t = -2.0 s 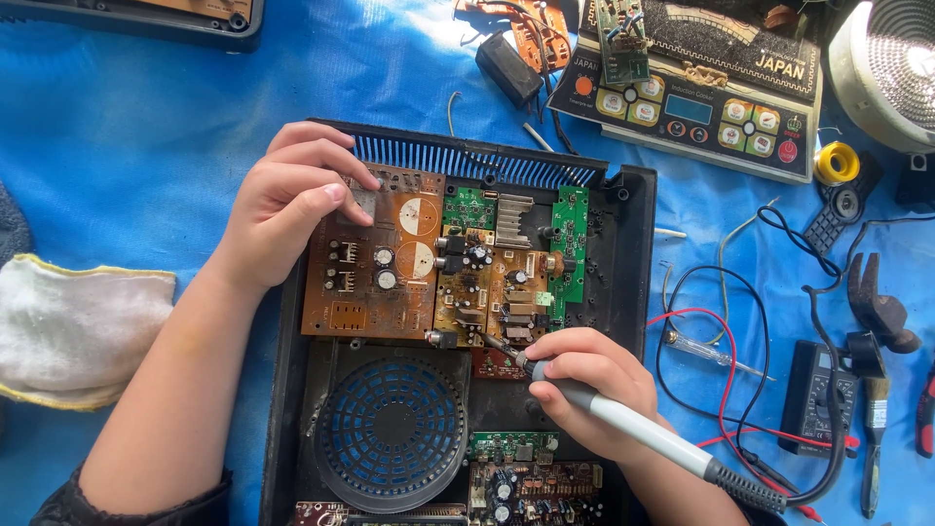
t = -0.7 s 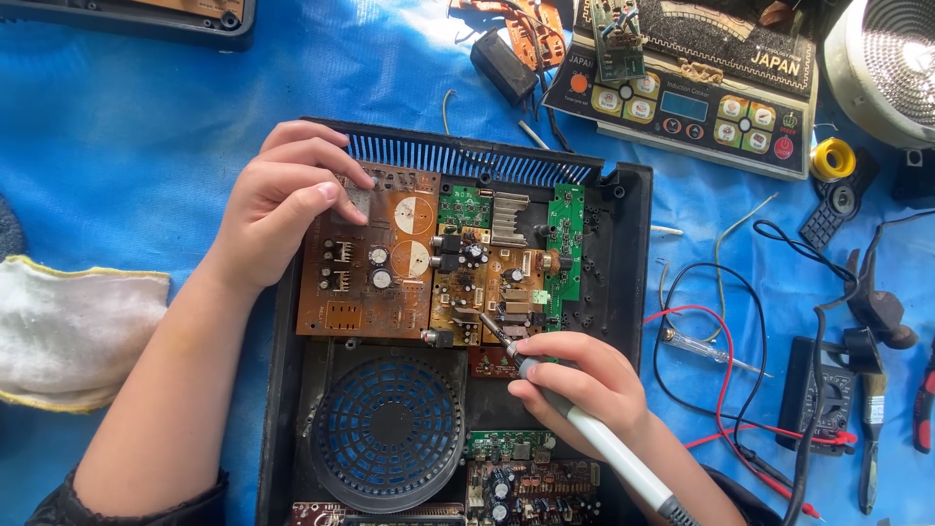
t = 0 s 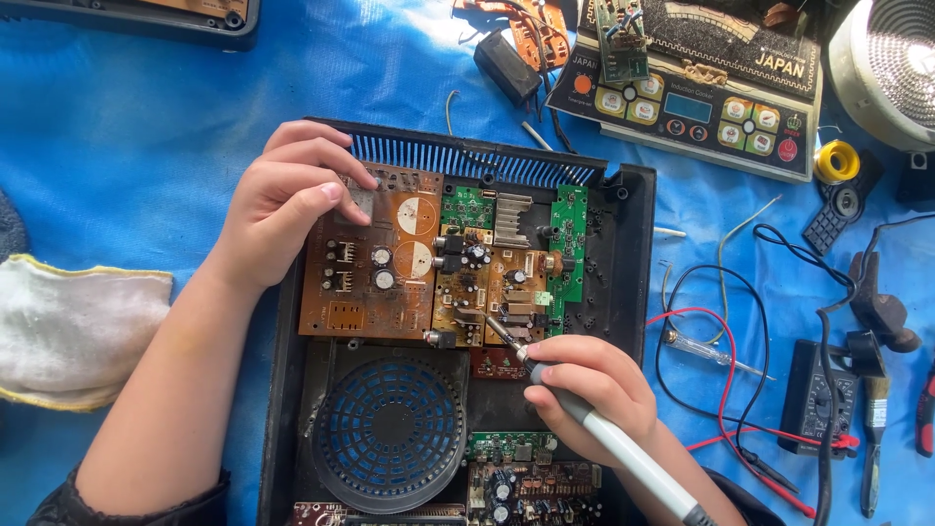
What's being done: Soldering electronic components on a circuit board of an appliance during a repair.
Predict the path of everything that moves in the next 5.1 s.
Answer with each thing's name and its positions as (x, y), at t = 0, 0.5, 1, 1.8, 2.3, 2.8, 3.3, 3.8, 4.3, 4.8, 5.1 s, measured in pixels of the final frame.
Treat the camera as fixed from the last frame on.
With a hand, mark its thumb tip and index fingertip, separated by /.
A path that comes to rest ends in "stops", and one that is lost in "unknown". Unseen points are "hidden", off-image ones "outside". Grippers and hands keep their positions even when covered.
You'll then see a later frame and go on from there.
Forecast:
white and gray soldering iron: (602, 428) (594, 424) (595, 422) (589, 426) (582, 430) (584, 431) (582, 432) (582, 432) (577, 422) stops
right hand: (532, 394)/(545, 376) (524, 390)/(537, 372) (524, 390)/(538, 371) (521, 386)/(531, 370) (513, 390)/(527, 371) (515, 390)/(530, 369) (514, 392)/(527, 372) (514, 389)/(526, 371) (516, 388)/(526, 368) stops

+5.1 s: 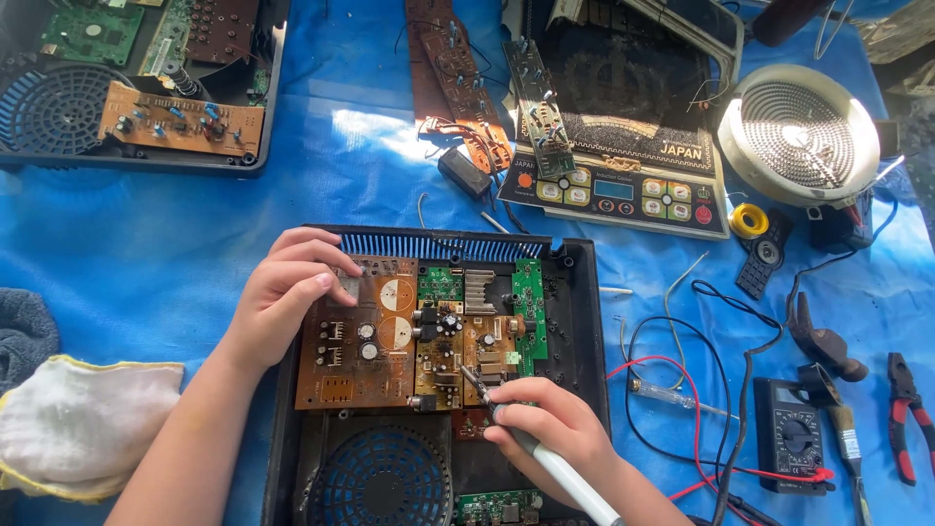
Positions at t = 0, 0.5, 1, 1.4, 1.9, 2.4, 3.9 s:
white and gray soldering iron: (549, 460) (550, 461) (550, 459) (551, 461) (563, 457) (582, 421) (659, 365)
left hand: (325, 275)/(351, 307) (326, 275)/(352, 307) (326, 275)/(352, 307) (327, 276)/(353, 308) (326, 268)/(353, 300) (319, 277)/(351, 296) (306, 266)/(343, 275)
right hand: (493, 433)/(498, 415) (494, 432)/(498, 415) (492, 434)/(499, 416) (493, 435)/(499, 417) (493, 435)/(501, 418) (513, 406)/(522, 402) (629, 350)/(595, 356)

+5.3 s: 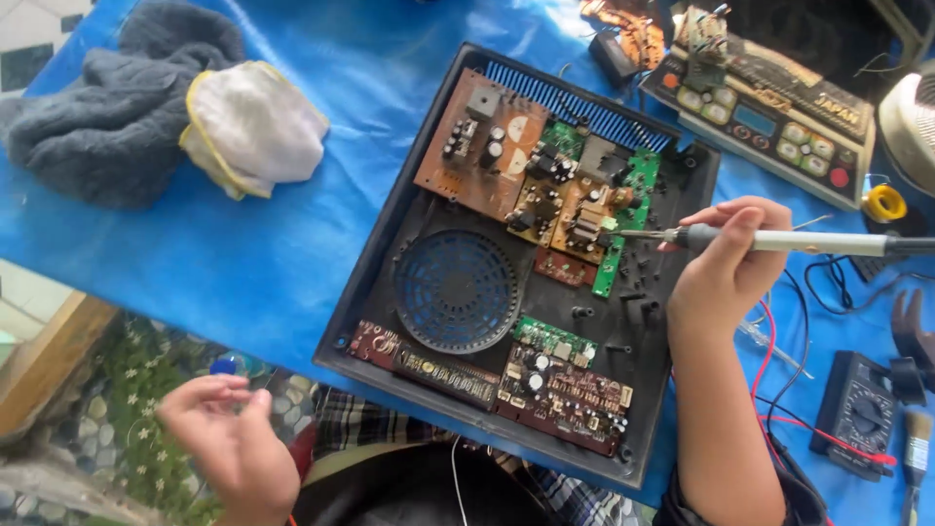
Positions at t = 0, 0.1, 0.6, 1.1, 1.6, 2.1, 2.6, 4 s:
white and gray soldering iron: (782, 241) (773, 238) (765, 239) (757, 241) (748, 239) (742, 238) (745, 238) (774, 238)
left hand: (260, 401)/(228, 393) (288, 403)/(262, 384) (345, 374)/(332, 367) (343, 419)/(354, 398) (302, 389)/(337, 371) (319, 385)/(335, 384) (295, 382)/(324, 368) (289, 319)/(334, 302)
right hand: (752, 208)/(723, 211) (752, 208)/(725, 211) (751, 210)/(726, 213) (747, 212)/(720, 215) (738, 213)/(714, 215) (732, 213)/(710, 215) stops

